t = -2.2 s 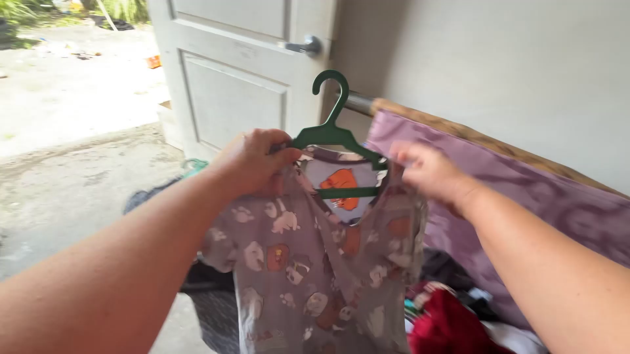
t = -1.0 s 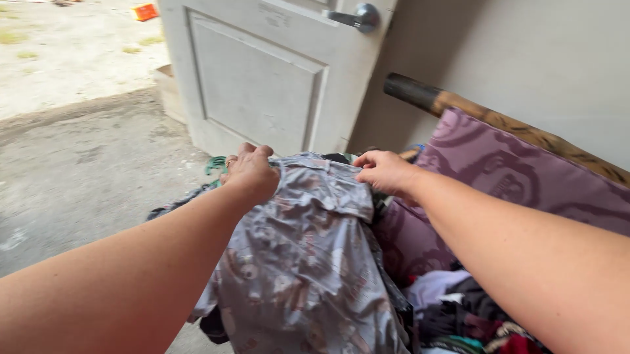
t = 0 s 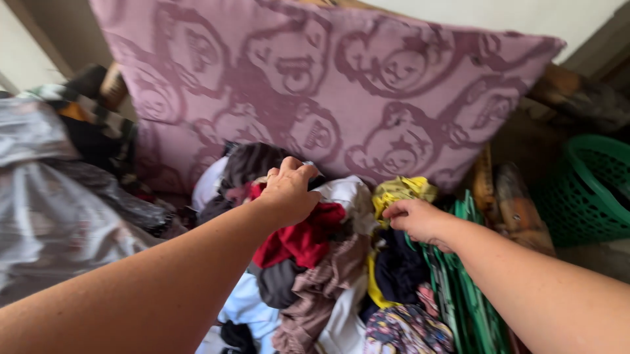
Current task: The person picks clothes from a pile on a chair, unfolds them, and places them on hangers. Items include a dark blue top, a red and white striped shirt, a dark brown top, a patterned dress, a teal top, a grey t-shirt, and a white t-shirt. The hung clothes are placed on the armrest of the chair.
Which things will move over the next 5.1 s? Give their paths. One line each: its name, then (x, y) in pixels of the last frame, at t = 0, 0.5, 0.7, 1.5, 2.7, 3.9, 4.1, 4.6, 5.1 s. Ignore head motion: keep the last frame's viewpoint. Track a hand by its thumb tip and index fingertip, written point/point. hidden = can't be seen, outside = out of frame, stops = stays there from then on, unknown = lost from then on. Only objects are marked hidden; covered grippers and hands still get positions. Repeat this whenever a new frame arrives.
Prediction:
navy blue shorts: (399, 265) (399, 265) (399, 265) (334, 233) (271, 139) (333, 189) (339, 193) (344, 275) (359, 267)
left hand: (316, 197)/(316, 174) (356, 219)/(355, 204) (345, 243)/(351, 226) (336, 146)/(349, 152) outside (237, 20)/(285, 9) (284, 26)/(310, 28) (402, 146)/(387, 152) (381, 211)/(384, 200)
right hand: (391, 226)/(384, 219) (390, 282)/(395, 285) (380, 246)/(379, 248) (330, 155)/(319, 139) (302, 191)/(308, 157) (578, 91)/(566, 74) (579, 122)/(551, 135) (502, 238)/(490, 235) (501, 261)/(491, 253)

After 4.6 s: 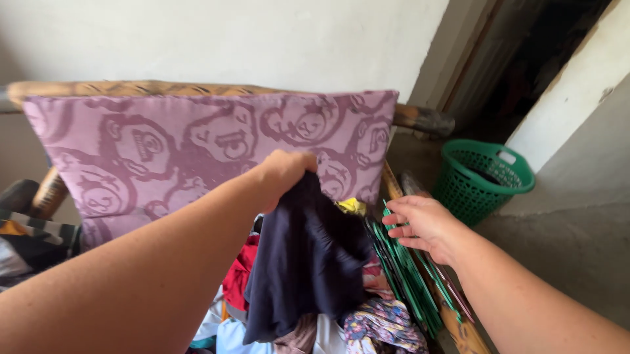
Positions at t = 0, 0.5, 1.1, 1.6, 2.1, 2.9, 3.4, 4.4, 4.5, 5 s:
navy blue shorts: (305, 261) (309, 277) (316, 261) (315, 258) (313, 259) (351, 179) (344, 196) (165, 262) (118, 285) outside
dusty pink plastic hanger: (448, 285) (448, 285) (442, 261) (396, 225) (402, 150) (482, 73) (445, 57) (115, 158) (21, 170) outside
left hand: (314, 164)/(308, 172) (323, 222)/(323, 215) (330, 198)/(332, 194) (328, 194)/(332, 187) (297, 202)/(306, 190) (410, 84)/(424, 72) (380, 73)/(374, 53) (70, 208)/(42, 184) outside outside
right hand: (393, 204)/(388, 207) (419, 236)/(413, 234) (408, 230)/(407, 227) (388, 178)/(384, 181) (398, 105)/(396, 107) (421, 138)/(416, 136) (426, 148)/(413, 128) (254, 153)/(243, 157) (200, 176)/(190, 172) outside

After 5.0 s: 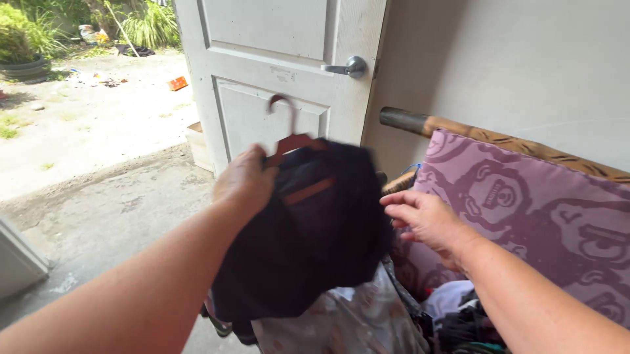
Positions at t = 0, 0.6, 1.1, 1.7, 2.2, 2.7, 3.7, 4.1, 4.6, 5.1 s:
navy blue shorts: (300, 236) (325, 225) stops
dusty pink plastic hanger: (295, 152) (245, 192) hidden hidden hidden hidden hidden hidden hidden hidden
left hand: (276, 170)/(264, 158) (407, 174)/(400, 146) outside outside outside outside outside (549, 195)/(567, 186) (594, 195)/(585, 203) outside
right hand: (391, 207)/(384, 204) (454, 243)/(450, 236) outside outside outside outside outside outside outside outside

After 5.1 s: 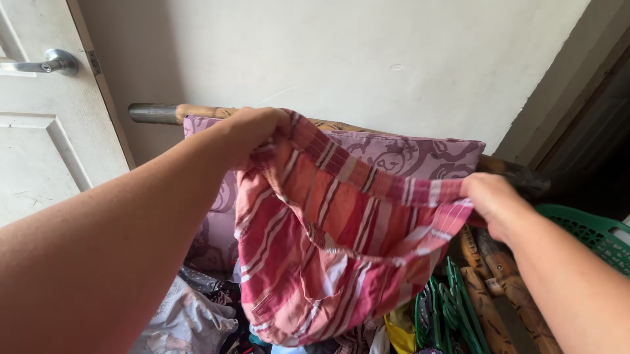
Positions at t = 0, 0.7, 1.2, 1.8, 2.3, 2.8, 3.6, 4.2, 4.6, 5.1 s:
red and pink striped shorts: (340, 236) (315, 227) (327, 207) (340, 280) (364, 283) (368, 276) (343, 270) (263, 234) (198, 228) (83, 236)
green plastic hanger: hidden hidden hidden (463, 311) (463, 311) (463, 305) (398, 177) (313, 142) (252, 130) (89, 119)
left hand: (286, 126)/(287, 133) (307, 94)/(322, 102) (242, 134)/(238, 138) (332, 223)/(344, 226) (380, 240)/(390, 241) (380, 233)/(388, 237) (334, 218)/(348, 216) (266, 142)/(281, 137) (188, 121)/(208, 108) outside/(10, 107)
right hand: (455, 188)/(449, 186) (349, 220)/(333, 213) (420, 153)/(416, 156) (439, 220)/(431, 222) (459, 299)/(453, 294) (450, 304)/(447, 296) (399, 131)/(399, 135) (322, 183)/(336, 167) (275, 194)/(274, 191) (240, 162)/(230, 147)

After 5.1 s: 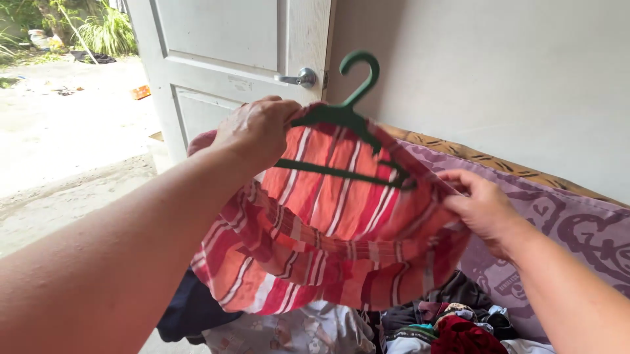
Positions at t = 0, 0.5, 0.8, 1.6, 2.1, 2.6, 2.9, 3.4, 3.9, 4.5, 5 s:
red and pink striped shorts: (325, 231) (296, 221) (248, 247) (196, 228) (296, 250) stops
green plastic hanger: (340, 133) (330, 133) (274, 145) (195, 193) (200, 197) stops
red garment: (465, 336) (465, 336) (465, 336) (465, 336) (465, 336) (465, 336) (465, 336) (465, 336) (456, 312) (415, 276) (415, 276)
dark grey-brown shorts: outside outside outside outside outside outside outside outside outside outside (460, 285)
left hand: (293, 121)/(305, 117) (287, 142)/(292, 132) (227, 153)/(235, 145) (172, 193)/(169, 184) (247, 184)/(238, 156) (376, 262)/(381, 217) (439, 329)/(439, 287) outside/(434, 328) (409, 350)/(395, 317) (404, 352)/(394, 326) (441, 264)/(446, 280)
right hand: (442, 201)/(434, 182) (384, 172)/(399, 160) (322, 179)/(332, 172) (226, 218)/(238, 207) (258, 212)/(279, 193) (408, 296)/(435, 284) outside outside/(463, 353) (446, 297)/(442, 299) outside (497, 237)/(477, 238)

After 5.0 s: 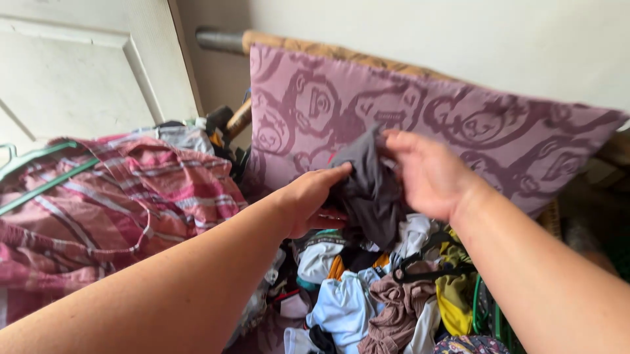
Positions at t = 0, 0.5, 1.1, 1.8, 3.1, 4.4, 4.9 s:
dark grey-brown shorts: (369, 187) (343, 217) (353, 258) (469, 238) (477, 252) (480, 244) (553, 224)
dark green plastic hanger: hidden (481, 303) (481, 303) hidden (464, 288) (510, 171) (560, 102)
left hand: (352, 171)/(358, 184) (344, 175)/(351, 153) (409, 188)/(409, 150) (362, 131)/(377, 124) (445, 225)/(452, 215) (451, 178)/(461, 154) (539, 85)/(514, 62)
right hand: (395, 132)/(379, 138) (462, 152)/(461, 145) (439, 156)/(427, 147) (577, 181)/(560, 171) (484, 267)/(477, 263) (568, 113)/(558, 113) (451, 188)/(424, 171)

